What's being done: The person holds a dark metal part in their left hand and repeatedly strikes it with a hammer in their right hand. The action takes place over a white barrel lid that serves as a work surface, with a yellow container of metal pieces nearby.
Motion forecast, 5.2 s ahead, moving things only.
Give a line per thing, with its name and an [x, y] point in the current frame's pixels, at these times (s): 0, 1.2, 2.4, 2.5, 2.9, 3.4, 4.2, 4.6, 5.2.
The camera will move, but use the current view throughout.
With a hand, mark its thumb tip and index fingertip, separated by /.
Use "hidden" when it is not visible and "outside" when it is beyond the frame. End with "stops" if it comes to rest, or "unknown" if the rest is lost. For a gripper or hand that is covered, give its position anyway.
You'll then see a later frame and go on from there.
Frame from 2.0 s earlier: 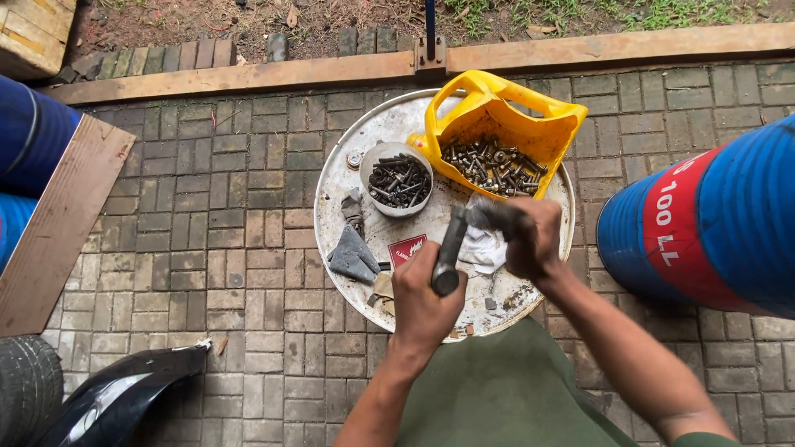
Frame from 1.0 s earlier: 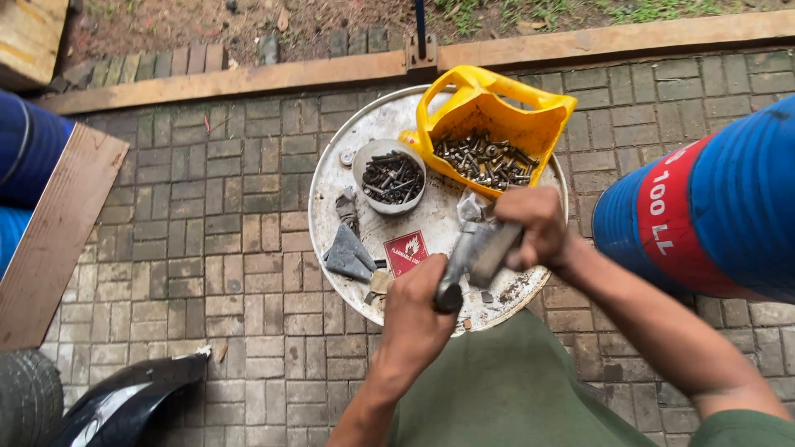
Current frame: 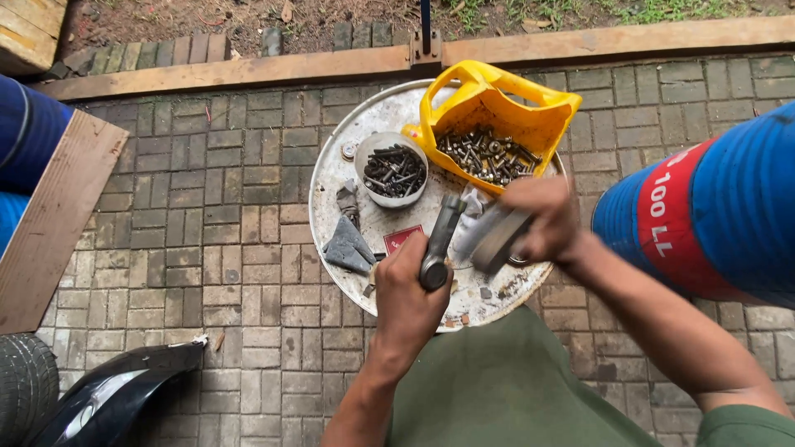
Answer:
dark metal tie rod end: [440, 245] [432, 247] [437, 231] [427, 242] [473, 241] [510, 261] [455, 282] [391, 295] [402, 289]
wire brush with dark wooden handle: [497, 236] [451, 232] [475, 204] [489, 169] [505, 251] [535, 230] [510, 195] [478, 248] [462, 234]
left hand: [440, 270]/[432, 270] [435, 254]/[433, 258] [436, 255]/[437, 252] [432, 265]/[429, 262] [491, 284]/[489, 270] [527, 286]/[523, 279] [475, 292]/[461, 298] [389, 306]/[415, 317] [391, 303]/[407, 304]
right hand: [508, 268]/[509, 227] [458, 236]/[469, 241] [482, 204]/[480, 220] [497, 172]/[523, 197] [524, 264]/[512, 252] [554, 242]/[542, 234] [530, 193]/[510, 217] [484, 237]/[476, 275] [406, 270]/[429, 274]

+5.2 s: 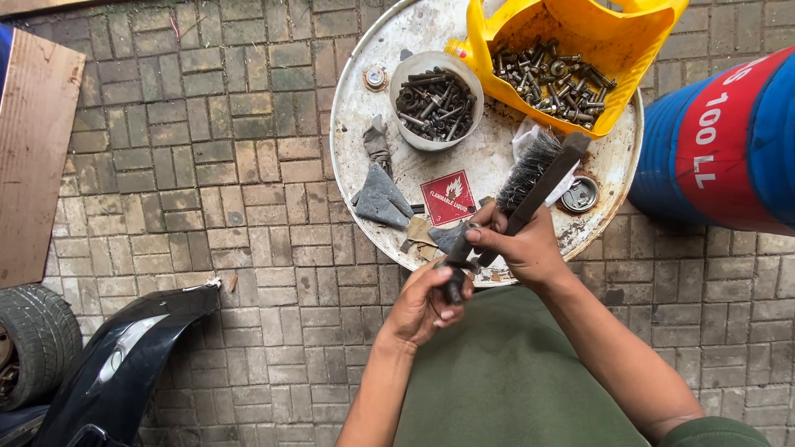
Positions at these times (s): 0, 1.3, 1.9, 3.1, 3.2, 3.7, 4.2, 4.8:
dark metal tie rod end: [461, 252] [457, 221] [455, 221] [443, 222] [441, 213] [450, 220] [450, 212] [455, 219]
wire brush with dark wooden handle: [537, 189] [499, 182] [504, 157] [473, 193] [478, 178] [464, 202] [493, 192] [481, 214]
left hand: [449, 268]/[465, 267] [472, 233]/[472, 244] [466, 239]/[469, 247] [454, 227]/[460, 232] [453, 229]/[454, 239] [457, 223]/[456, 238] [462, 223]/[461, 238] [477, 232]/[475, 246]
right hand: [467, 232]/[491, 235] [498, 188]/[534, 188] [507, 158]/[540, 163] [478, 202]/[502, 201] [484, 187]/[510, 187] [472, 207]/[484, 209] [514, 199]/[505, 210] [497, 217]/[498, 222]

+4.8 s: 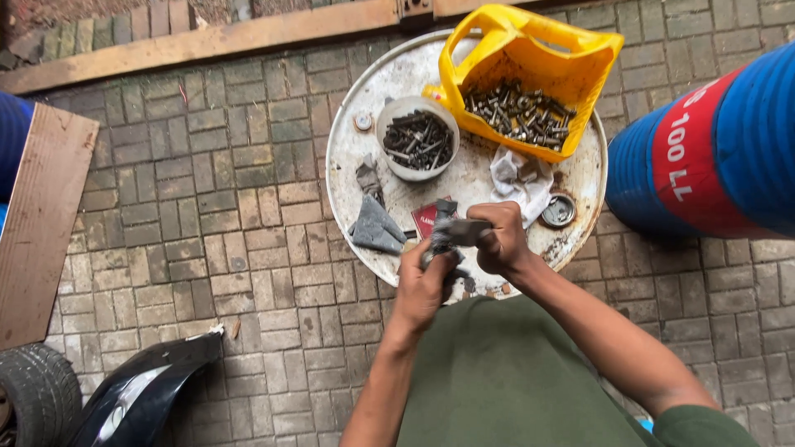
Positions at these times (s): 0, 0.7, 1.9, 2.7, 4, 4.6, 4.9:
dark metal tie rod end: [441, 236] [426, 228] [447, 227] [447, 228] [468, 249] [450, 224] [448, 224]
wire brush with dark wooden handle: [466, 232] [467, 204] [463, 238] [472, 217] [500, 165] [479, 213] [490, 204]
left hand: [461, 246]/[461, 259] [433, 242]/[440, 255] [453, 240]/[454, 260] [466, 250]/[456, 261] [456, 264]/[481, 269] [488, 254]/[473, 232] [481, 253]/[471, 250]
right hand: [478, 232]/[484, 240] [473, 209]/[490, 227] [479, 248]/[479, 228] [480, 227]/[494, 213] [469, 199]/[473, 216] [480, 228]/[499, 218] [500, 203]/[513, 205]

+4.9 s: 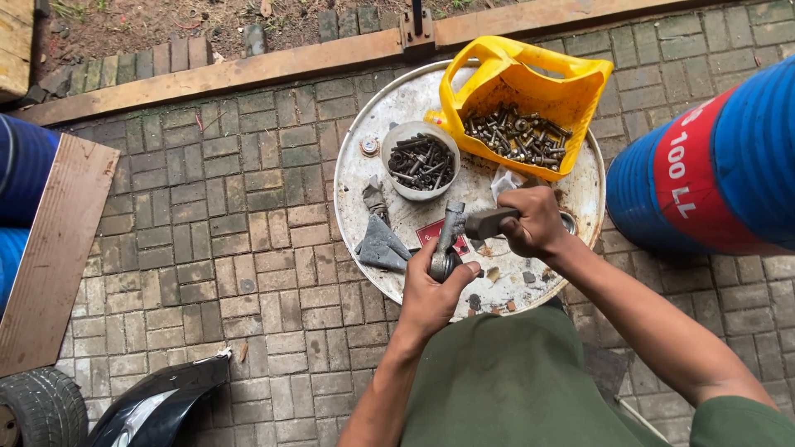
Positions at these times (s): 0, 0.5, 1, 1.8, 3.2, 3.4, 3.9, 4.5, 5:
dark metal tie rod end: [446, 242] [450, 248] [441, 249] [381, 296] [481, 294] [495, 302] [490, 269] [484, 261] [478, 255]
wire brush with dark wooden handle: [488, 223] [489, 225] [481, 221] [413, 246] [493, 276] [471, 238] [470, 211] [472, 223] [455, 204]
left hand: [479, 269]/[469, 266] [485, 274]/[471, 276] [466, 278]/[457, 277] [406, 319]/[409, 317] [488, 325]/[517, 315] [506, 328]/[527, 310] [518, 276]/[521, 271] [513, 264]/[514, 271] [502, 258]/[505, 248]
right hand: [497, 222]/[510, 224] [501, 232]/[502, 220] [496, 230]/[491, 218] [424, 246]/[432, 231] [525, 270]/[484, 248] [501, 232]/[467, 222] [487, 203]/[473, 199] [504, 216]/[480, 208] [480, 192]/[467, 194]

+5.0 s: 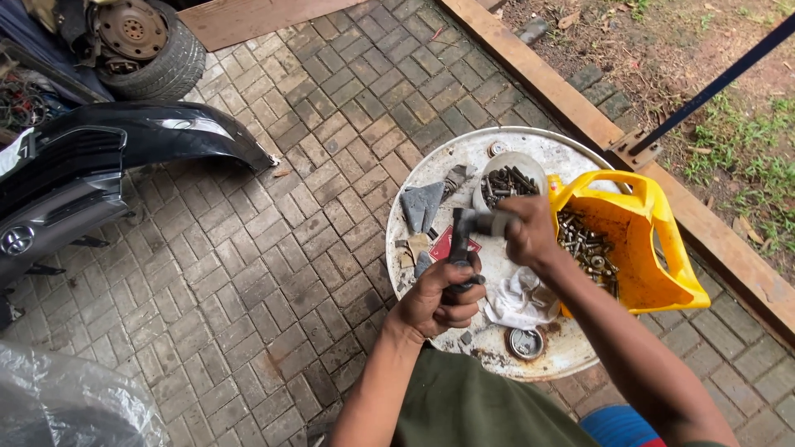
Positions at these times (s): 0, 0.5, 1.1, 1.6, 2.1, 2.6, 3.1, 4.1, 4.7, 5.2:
dark metal tie rod end: [460, 252] [451, 244] [458, 259] [454, 260] [446, 264] [450, 270] [452, 276] [457, 286] [441, 289] [426, 295]
wire brush with dark wooden handle: [491, 223] [482, 226] [477, 232] [467, 241] [469, 244] [483, 246] [490, 246] [482, 274] [480, 264] [470, 267]
left hand: [468, 272]/[478, 271] [470, 259]/[460, 274] [455, 251]/[461, 281] [453, 252]/[459, 284] [446, 255]/[453, 293] [448, 269]/[455, 303] [446, 274]/[459, 308] [456, 283]/[460, 316] [434, 276]/[449, 311] [418, 289]/[436, 323]
right hand: [512, 232]/[506, 234] [496, 223]/[495, 246] [498, 226]/[492, 264] [487, 228]/[481, 263] [491, 233]/[485, 272] [507, 233]/[494, 268] [522, 235]/[503, 263] [511, 265]/[497, 279] [508, 252]/[496, 275] [492, 262]/[484, 274]

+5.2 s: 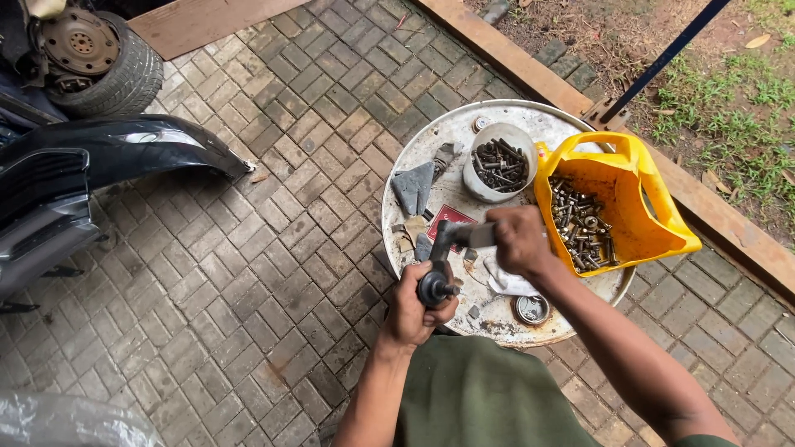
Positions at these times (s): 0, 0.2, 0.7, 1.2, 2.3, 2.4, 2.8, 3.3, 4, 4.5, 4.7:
dark metal tie rod end: [437, 266] [416, 264] [399, 261] [434, 260] [450, 245] [448, 252] [446, 237] [459, 235] [453, 241] stops
wire brush with dark wooden handle: [476, 235] [520, 196] [469, 240] [475, 231] [508, 182] [487, 183] [478, 208] [465, 262] [469, 254] [470, 250] [488, 230]
left hand: [428, 261]/[449, 293] [402, 260]/[423, 292] [386, 265]/[398, 299] [425, 263]/[448, 286] [446, 248]/[447, 243] [443, 238]/[445, 251] [424, 224]/[448, 238] [438, 242]/[457, 253] stops
right hand: [499, 226]/[489, 242] [544, 189]/[521, 228] [498, 226]/[473, 260] [505, 221]/[478, 249] [468, 210]/[481, 232] [456, 221]/[474, 236] [493, 208]/[488, 241] [484, 270]/[485, 253] [492, 265]/[501, 244] [489, 256]/[503, 241] [506, 226]/[512, 229]

